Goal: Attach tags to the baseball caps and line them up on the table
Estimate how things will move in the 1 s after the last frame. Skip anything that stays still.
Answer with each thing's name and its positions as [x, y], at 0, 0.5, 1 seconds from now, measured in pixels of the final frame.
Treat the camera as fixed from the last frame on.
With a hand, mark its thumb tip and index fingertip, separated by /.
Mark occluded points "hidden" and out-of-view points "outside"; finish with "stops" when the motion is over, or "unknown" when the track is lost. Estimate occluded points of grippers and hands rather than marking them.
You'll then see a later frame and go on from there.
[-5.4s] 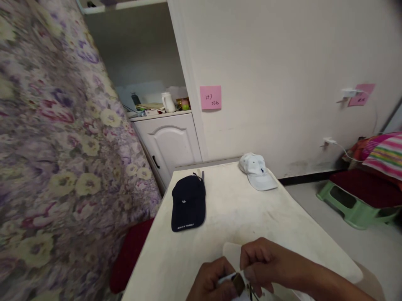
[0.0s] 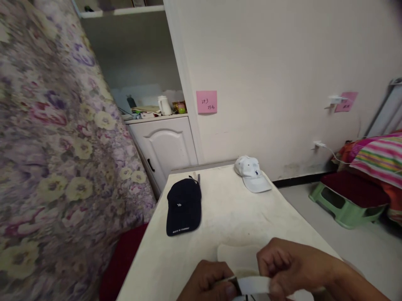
white CK baseball cap: [250, 283] [259, 262] [248, 241]
right hand: [273, 300]/[268, 291] [268, 245]/[254, 237] [250, 215]/[244, 215]

